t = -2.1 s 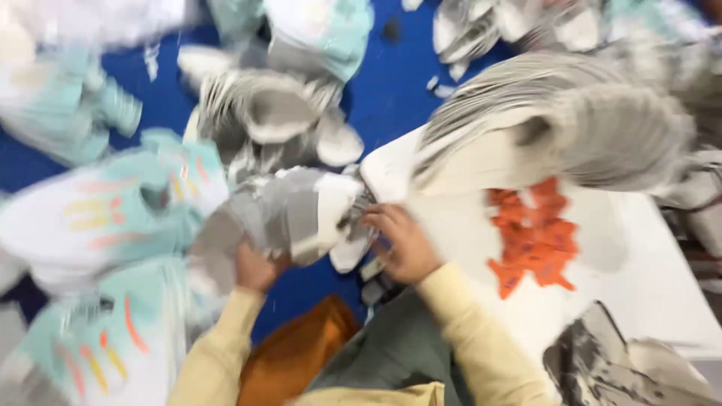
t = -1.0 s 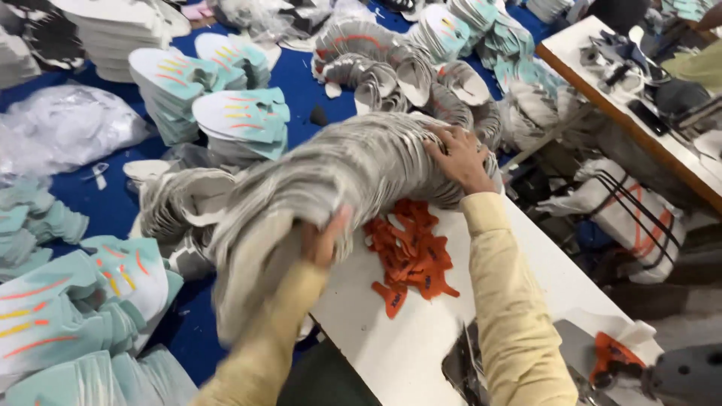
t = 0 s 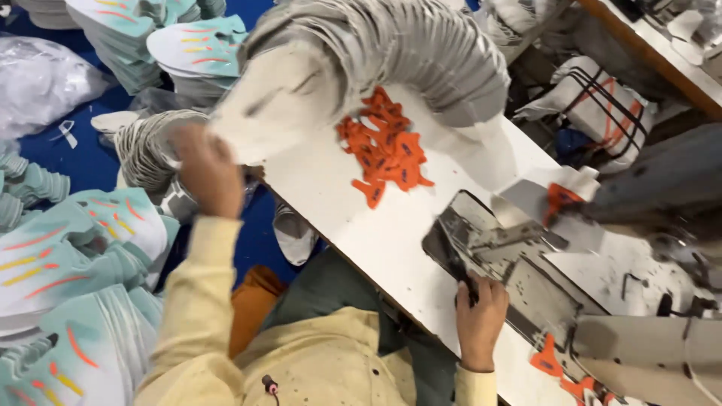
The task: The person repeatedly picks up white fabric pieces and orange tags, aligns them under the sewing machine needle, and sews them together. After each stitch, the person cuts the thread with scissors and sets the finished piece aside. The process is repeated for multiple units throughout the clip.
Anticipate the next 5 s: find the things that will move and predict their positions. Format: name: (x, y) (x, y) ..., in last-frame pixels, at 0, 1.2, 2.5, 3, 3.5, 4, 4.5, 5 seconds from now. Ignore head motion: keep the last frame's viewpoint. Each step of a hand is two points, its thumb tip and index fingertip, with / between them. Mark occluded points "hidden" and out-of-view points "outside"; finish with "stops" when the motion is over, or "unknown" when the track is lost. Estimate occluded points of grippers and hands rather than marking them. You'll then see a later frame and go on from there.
grey and white shoe upper with pull loop: (250, 118) (472, 236) (474, 230) (468, 229) (464, 231) (477, 223) (478, 220) (473, 217)
orange HRX tag: (370, 191) (370, 191) (370, 191) (370, 191) (349, 173) (488, 253) (489, 252) (481, 251)
left hand: (224, 141)/(205, 129) (494, 280)/(489, 241) (479, 271)/(472, 257) (457, 254)/(444, 239) (352, 180)/(347, 161) (477, 255)/(479, 244) (478, 256)/(478, 245) (476, 255)/(474, 233)
right hand: (465, 286)/(470, 276) (491, 300)/(499, 278) (496, 293)/(494, 276) (484, 281)/(489, 275) (492, 278)/(496, 273) (495, 271)/(500, 264) (491, 271)/(498, 263) (480, 266)/(493, 262)

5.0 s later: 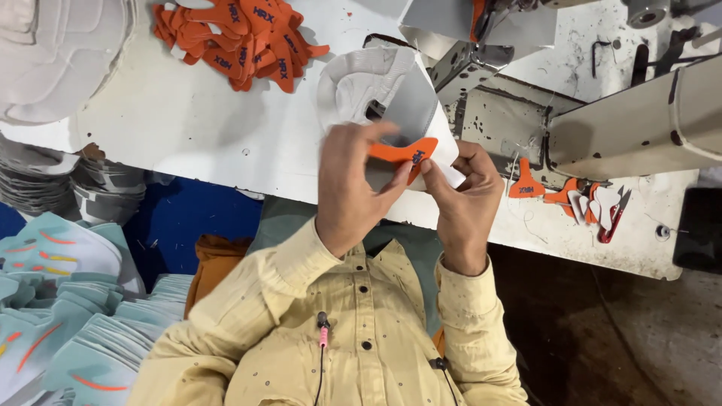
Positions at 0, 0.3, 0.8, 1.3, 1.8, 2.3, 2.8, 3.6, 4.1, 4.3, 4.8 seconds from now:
black scissors: hidden hidden hidden (414, 191) (545, 152) (547, 142) stops
grey and white shoe upper with pull loop: (386, 111) (375, 131) (403, 194) (333, 162) (391, 186) (439, 202) (473, 128) (477, 88) (470, 79) (471, 73) (476, 62)
orange HRX tag: (410, 153) (380, 169) (417, 219) (335, 184) (405, 231) (422, 213) (459, 112) (465, 74) (462, 59) (466, 49) (463, 27)
shoe upper with sewn orange tag: (474, 20) (474, 20) (474, 20) (474, 20) (474, 20) (474, 20) (474, 20) (474, 20) outside outside outside
left hand: (408, 159)/(392, 136) (380, 178)/(372, 158) (407, 232)/(413, 191) (330, 203)/(316, 162) (392, 237)/(393, 191) (412, 223)/(416, 190) (446, 133)/(452, 74) (448, 86)/(447, 29) (453, 66)/(466, 11) (456, 60)/(484, 12) (461, 38)/outside
right hand: (423, 163)/(437, 148) (425, 194)/(423, 175) (444, 241)/(460, 199) (429, 211)/(425, 189) (526, 174)/(548, 149) (473, 256)/(447, 214) (495, 175)/(467, 118) (512, 134)/(490, 87) (499, 140)/(483, 85) (486, 141)/(480, 79) (463, 116)/(478, 60)

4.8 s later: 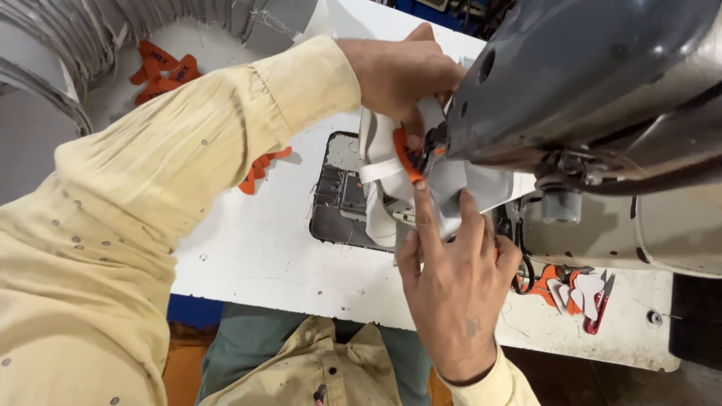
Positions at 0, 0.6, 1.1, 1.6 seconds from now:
grey and white shoe upper with pull loop: (429, 175) (389, 154) (389, 156) (400, 206)
orange HRX tag: (407, 155) (407, 136) (405, 136) (399, 181)
shoe upper with sewn orange tag: (439, 66) (439, 54) (429, 49) (347, 116)
left hand: (414, 145)/(472, 110) (396, 142)/(405, 97) (395, 139)/(397, 89) (392, 197)/(372, 152)
right hand: (419, 231)/(427, 182) (472, 207)/(446, 167) (465, 200)/(444, 166) (480, 150)/(474, 139)

